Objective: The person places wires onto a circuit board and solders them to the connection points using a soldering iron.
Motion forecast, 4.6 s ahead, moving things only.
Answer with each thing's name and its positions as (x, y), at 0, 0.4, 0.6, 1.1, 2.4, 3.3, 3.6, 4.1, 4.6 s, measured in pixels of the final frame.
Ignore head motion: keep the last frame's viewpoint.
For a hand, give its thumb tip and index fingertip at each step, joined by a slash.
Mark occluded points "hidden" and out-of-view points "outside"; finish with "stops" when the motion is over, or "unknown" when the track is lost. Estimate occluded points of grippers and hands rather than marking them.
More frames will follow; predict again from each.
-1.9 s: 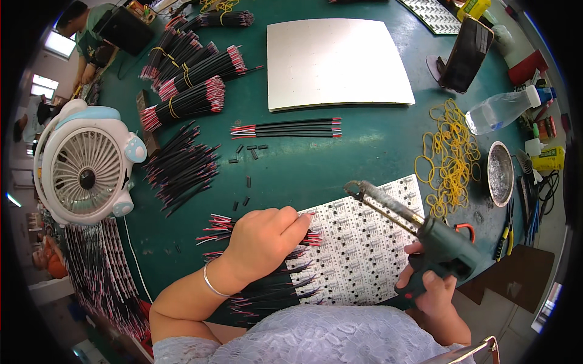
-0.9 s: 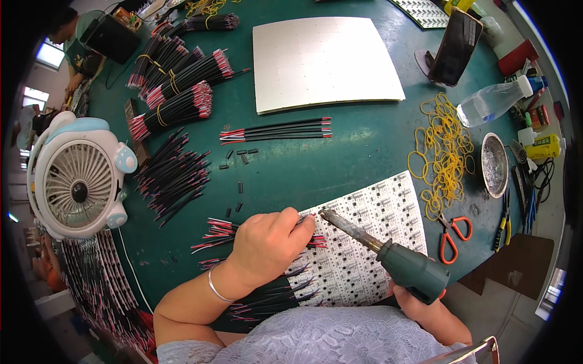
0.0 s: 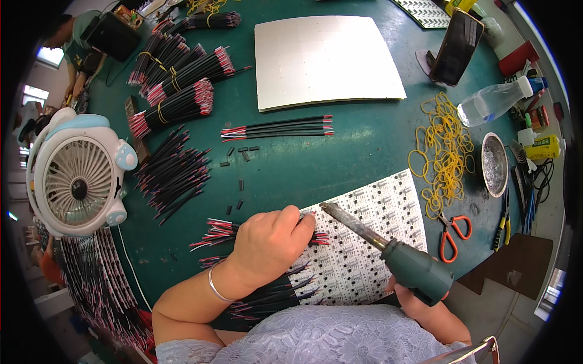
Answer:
dark green soldering gun: (401, 257) (397, 254) (392, 257) (400, 256) (428, 246) (402, 266) (394, 271) (389, 269) (395, 271)
bunch of black wires with red and white tips: (264, 235) (263, 232) (263, 233) (264, 233) (260, 265) (266, 255) stops
left hand: (298, 230)/(307, 219) (297, 230)/(307, 220) (298, 231)/(308, 220) (296, 231)/(306, 221) (295, 260)/(302, 246) (296, 250)/(311, 237) (301, 248)/(313, 235) stops
right hand: (384, 288)/(384, 271) (390, 286)/(389, 270) (385, 290)/(384, 272) (388, 290)/(388, 273) (419, 281)/(417, 241) (393, 299)/(391, 275) (392, 297)/(392, 277) (384, 302)/(385, 284) (387, 301)/(388, 284)

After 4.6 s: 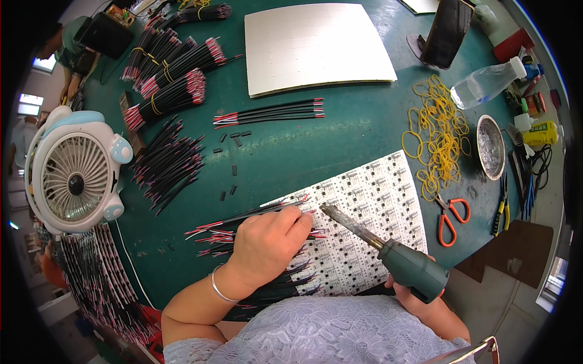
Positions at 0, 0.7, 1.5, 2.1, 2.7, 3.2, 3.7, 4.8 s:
dark green soldering gun: (394, 256) (393, 255) (399, 257) (427, 248) (407, 267) (397, 270) (392, 268) (400, 268)
bunch of black wires with red and white tips: (262, 238) (261, 237) (260, 238) (266, 253) (270, 249) stops
left hand: (298, 230)/(306, 219) (298, 229)/(306, 221) (297, 228)/(307, 222) (295, 248)/(302, 237) (302, 242)/(312, 234) stops
right hand: (386, 287)/(387, 269) (386, 287)/(384, 271) (386, 288)/(386, 271) (414, 285)/(410, 247) (396, 290)/(394, 277) (395, 292)/(396, 272) (385, 297)/(388, 274) (388, 294)/(388, 279)

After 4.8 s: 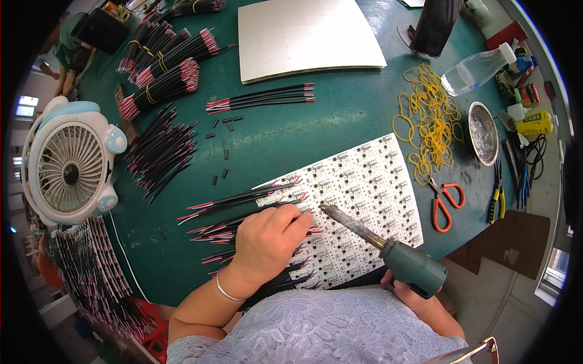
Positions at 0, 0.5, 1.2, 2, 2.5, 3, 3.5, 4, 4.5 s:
dark green soldering gun: (395, 254) (390, 256) (447, 240) (444, 249) (441, 255) (411, 262) (393, 262) (400, 265) (392, 263)
bunch of black wires with red and white tips: (261, 234) (262, 233) (257, 236) (205, 283) (264, 259) (272, 244) stops
left hand: (297, 227)/(307, 218) (297, 227)/(307, 220) (291, 232)/(297, 221) (221, 279)/(215, 265) (294, 251)/(305, 240) (303, 238)/(310, 230) (306, 239)/(314, 231) (300, 241)/(313, 231) (297, 240)/(312, 232)
right hand: (384, 282)/(383, 266) (383, 283)/(383, 267) (439, 273)/(444, 234) unknown

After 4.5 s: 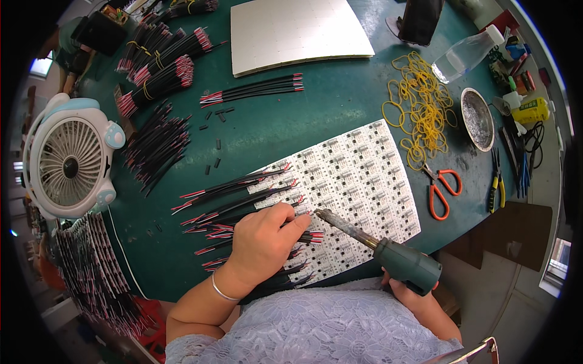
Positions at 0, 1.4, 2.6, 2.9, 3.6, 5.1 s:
dark green soldering gun: (390, 254) (419, 263) (385, 256) (391, 256) (403, 262) (388, 265)
bunch of black wires with red and white tips: (264, 235) (263, 234) (261, 236) (262, 237) (257, 258) (263, 258)
left hand: (290, 230)/(305, 220) (295, 230)/(303, 222) (294, 234)/(306, 223) (294, 235)/(307, 223) (296, 247)/(298, 238) (300, 243)/(309, 233)
right hand: (382, 281)/(382, 262) (418, 281)/(425, 256) (376, 281)/(379, 262) (378, 282)/(382, 261) (392, 285)/(390, 267) (378, 287)/(379, 271)

